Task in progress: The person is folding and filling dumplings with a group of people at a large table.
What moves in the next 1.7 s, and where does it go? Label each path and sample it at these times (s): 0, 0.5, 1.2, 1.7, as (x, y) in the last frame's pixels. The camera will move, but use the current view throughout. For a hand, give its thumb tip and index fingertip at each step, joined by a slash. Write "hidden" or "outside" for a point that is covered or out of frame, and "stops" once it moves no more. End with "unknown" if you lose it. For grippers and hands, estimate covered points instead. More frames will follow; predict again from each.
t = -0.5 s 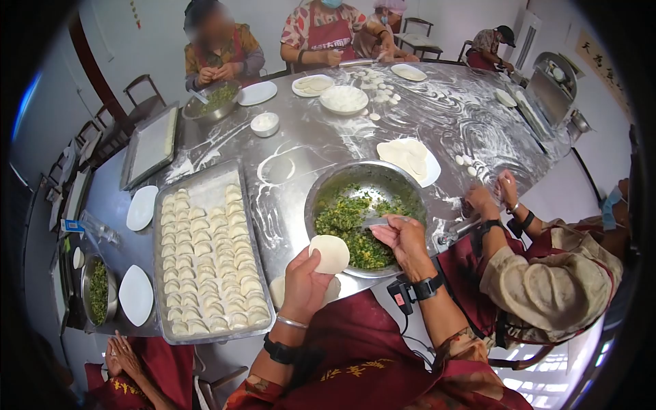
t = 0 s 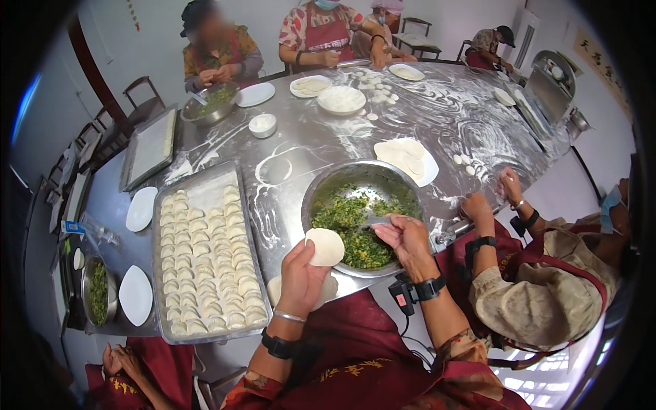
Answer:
round dumpling wrapper: (325, 247) (336, 223) (339, 246) (341, 253)
flat metal filling spatula: (377, 221) (348, 229) (379, 237) (367, 237)
left hand: (311, 242)/(322, 232) (314, 209)/(333, 201) (315, 234)/(338, 226) (319, 240)/(341, 234)
right hand: (395, 218)/(387, 216) (363, 248)/(362, 236) (393, 231)/(386, 228) (396, 227)/(388, 225)

